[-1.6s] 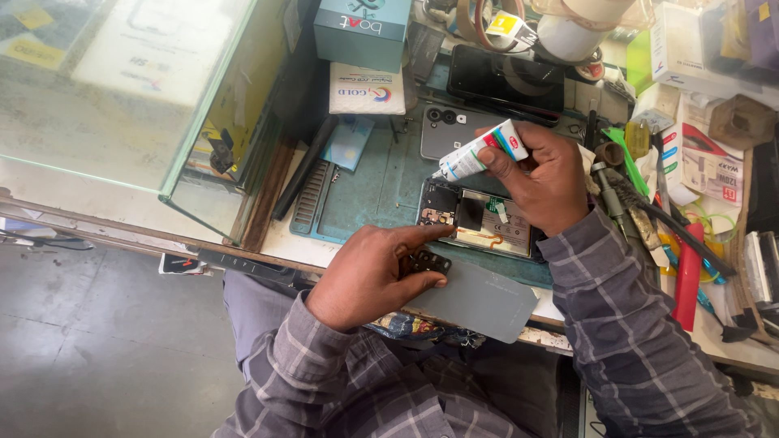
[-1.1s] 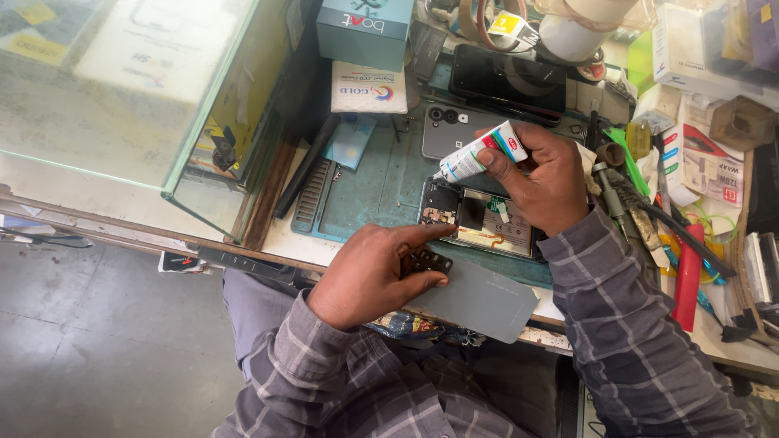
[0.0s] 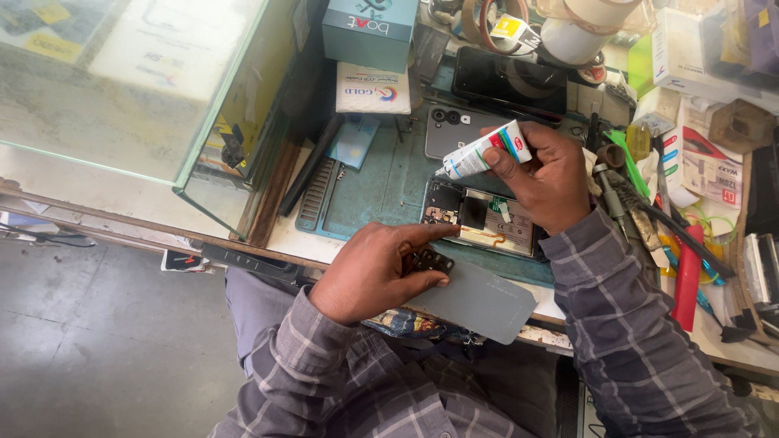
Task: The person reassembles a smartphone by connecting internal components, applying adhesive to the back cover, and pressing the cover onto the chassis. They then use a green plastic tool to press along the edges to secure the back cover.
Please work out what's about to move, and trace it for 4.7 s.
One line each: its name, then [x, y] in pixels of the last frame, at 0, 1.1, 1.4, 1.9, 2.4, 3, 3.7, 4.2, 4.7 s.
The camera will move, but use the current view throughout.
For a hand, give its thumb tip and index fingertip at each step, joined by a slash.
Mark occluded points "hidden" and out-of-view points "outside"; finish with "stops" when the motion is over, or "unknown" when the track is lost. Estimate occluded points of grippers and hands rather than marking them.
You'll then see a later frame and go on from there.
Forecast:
white adhesive tube: [486, 151] [480, 192] [469, 199] [468, 199] [469, 200] [471, 198] [470, 198] [495, 180] [545, 149]
grey phone back cover: [469, 296] [431, 342] [431, 340] [431, 339] [431, 339] [432, 337] [433, 337] [434, 339] [439, 331]
left hand: [445, 281]/[457, 227] [434, 327]/[442, 296] [434, 327]/[444, 292] [437, 325]/[445, 293] [435, 325]/[445, 291] [436, 324]/[445, 292] [436, 324]/[446, 292] [437, 325]/[447, 290] [431, 302]/[436, 218]
right hand: [488, 155]/[485, 138] [481, 197]/[478, 178] [467, 207]/[464, 186] [467, 206]/[464, 186] [466, 204]/[465, 187] [469, 204]/[465, 186] [469, 204]/[465, 184] [506, 181]/[498, 164] [580, 148]/[566, 126]

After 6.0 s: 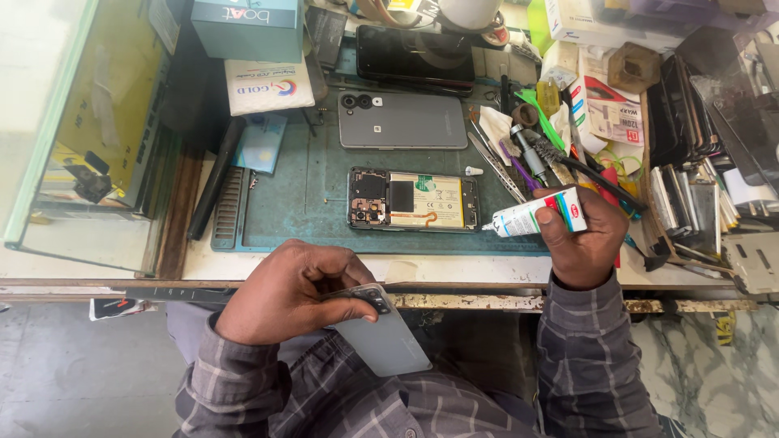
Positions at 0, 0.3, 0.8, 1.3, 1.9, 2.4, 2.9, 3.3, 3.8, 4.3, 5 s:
white adhesive tube: [538, 215] [536, 216] [538, 216] [547, 209] [588, 179] [531, 186] [529, 188] [528, 188] [528, 188] [527, 188] [554, 184]
left hand: [371, 315]/[366, 295] [370, 314]/[366, 295] [370, 316]/[366, 292] [371, 315]/[367, 293] [375, 316]/[373, 281] [374, 318]/[377, 284] [373, 317]/[376, 282] [374, 318]/[375, 283] [375, 320]/[376, 282] [376, 320]/[376, 282] [373, 310]/[375, 276]
right hand: [541, 210]/[542, 196] [541, 210]/[543, 195] [539, 211]/[542, 196] [562, 207]/[560, 190] [604, 192]/[607, 164] [536, 191]/[543, 170] [532, 190]/[538, 173] [531, 191]/[537, 174] [531, 191]/[537, 173] [529, 191]/[536, 174] [565, 187]/[564, 170]

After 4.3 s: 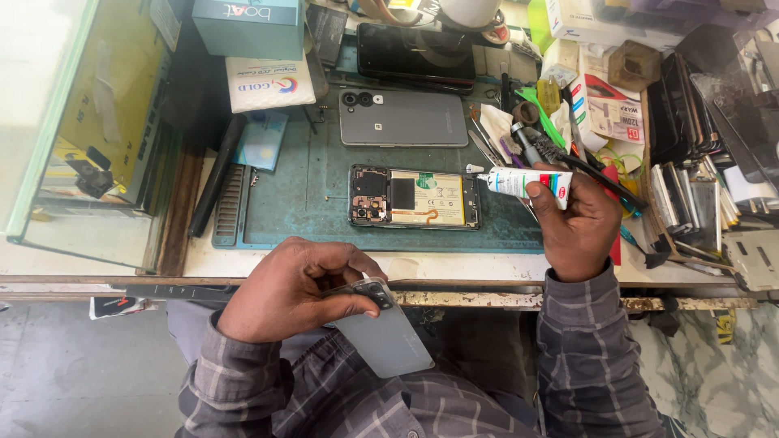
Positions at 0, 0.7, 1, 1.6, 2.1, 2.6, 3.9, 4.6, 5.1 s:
white adhesive tube: [528, 185] [556, 181] [561, 183] [414, 264] [343, 273] [370, 277] [388, 275] stops
grey phone back cover: [382, 330] [382, 327] [382, 322] [391, 376] [324, 375] [321, 360] [336, 347] stops
small white tube cap: [473, 168] [473, 168] [473, 168] [473, 168] [473, 168] [464, 167] [448, 234] stops
left hand: [377, 315]/[378, 278] [375, 306]/[377, 272] [373, 281]/[379, 262] [412, 284]/[414, 249] [346, 267]/[344, 254] [387, 276]/[359, 268] [407, 291]/[376, 273] stops
right hand: [530, 187]/[537, 171] [566, 183]/[565, 167] [576, 187]/[577, 169] [421, 290]/[439, 272] [525, 177]/[522, 158] [471, 170]/[471, 163] [453, 244]/[446, 221] stops

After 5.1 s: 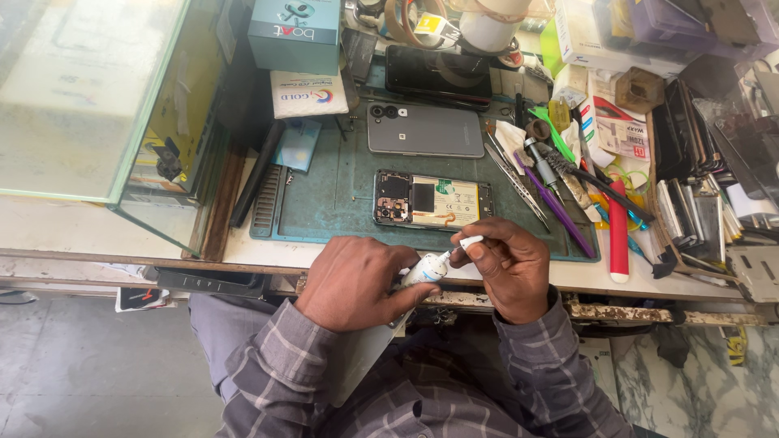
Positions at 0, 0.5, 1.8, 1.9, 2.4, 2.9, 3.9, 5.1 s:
white adhesive tube: [417, 277] [418, 278] [420, 279] [420, 279] [422, 283] [439, 275] [568, 122] [568, 122]
grey phone back cover: [365, 346] [365, 346] [366, 346] [365, 346] [365, 346] [368, 348] [432, 297] [446, 313]
small white tube cap: [470, 242] [469, 239] [452, 258] [446, 264] [453, 267] [478, 252] hidden hidden
left hand: [432, 293]/[405, 275] [434, 296]/[404, 277] [434, 296]/[410, 275] [433, 295]/[411, 275] [433, 300]/[411, 278] [441, 311]/[424, 266] [381, 234]/[395, 190] [395, 257]/[396, 261]
right hand: [473, 250]/[468, 230] [471, 248]/[465, 227] [454, 266]/[449, 252] [450, 264]/[452, 258] [447, 274]/[453, 263] [474, 252]/[474, 247] [479, 264]/[463, 263] [496, 300]/[425, 299]

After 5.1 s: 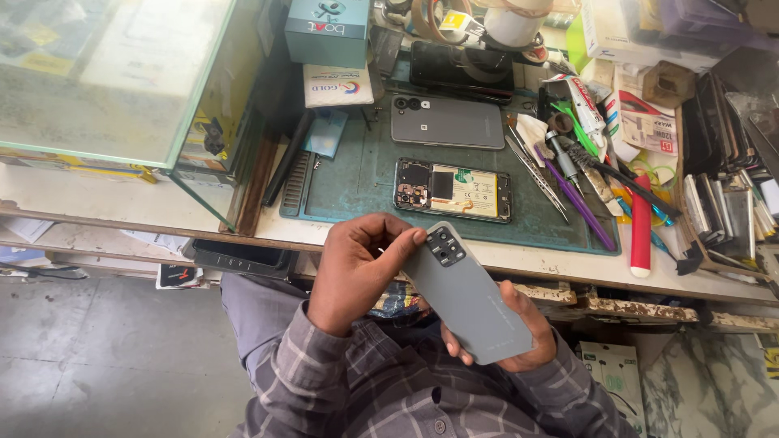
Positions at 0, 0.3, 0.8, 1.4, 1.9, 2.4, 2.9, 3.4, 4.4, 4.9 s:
grey phone back cover: [466, 293] [470, 295] [502, 287] [473, 274] [464, 272] [467, 276] [449, 260] [459, 232] [476, 224] [447, 273]
left hand: [418, 236]/[419, 241] [404, 251]/[425, 238] [413, 257]/[440, 243] [449, 263]/[443, 271] [441, 259]/[439, 272] [447, 263]/[443, 269] [429, 250]/[427, 254] [438, 252]/[441, 243] [450, 261]/[453, 262] [397, 223]/[403, 218]
right hand: [516, 282]/[446, 282] [521, 285]/[450, 279] [560, 282]/[474, 262] [526, 280]/[478, 271] [509, 269]/[492, 271] [506, 270]/[492, 276] [495, 299]/[483, 279] [505, 283]/[497, 251] [509, 287]/[507, 258] [495, 318]/[487, 292]

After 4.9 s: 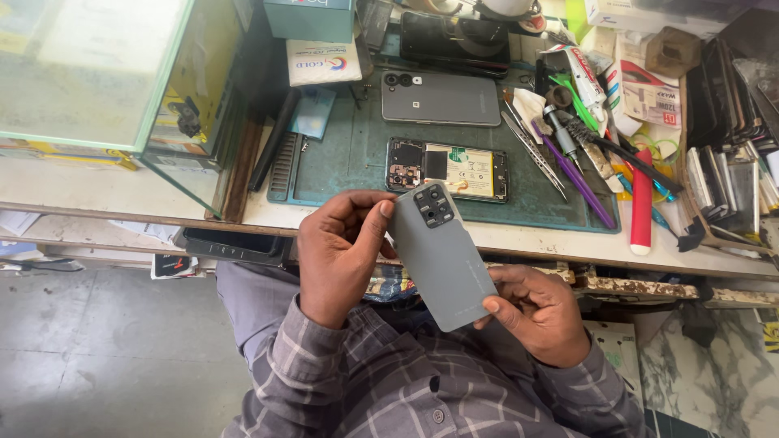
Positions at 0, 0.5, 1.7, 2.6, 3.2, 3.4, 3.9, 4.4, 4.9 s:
grey phone back cover: [442, 257] [436, 261] [438, 258] [443, 255] [442, 250] [455, 247] [455, 243] [448, 247] [446, 248]
left hand: [389, 206]/[395, 201] [385, 212]/[400, 207] [380, 226]/[382, 225] [383, 225]/[385, 223] [367, 213]/[376, 212] [350, 226]/[358, 233] [368, 228]/[354, 229] [374, 220]/[390, 213] [377, 219]/[387, 219]
right hand: [491, 302]/[483, 276] [485, 296]/[478, 267] [482, 292]/[484, 266] [486, 289]/[491, 264] [495, 290]/[498, 262] [509, 287]/[505, 256] [509, 286]/[507, 254] [503, 289]/[499, 258] [497, 289]/[498, 259]

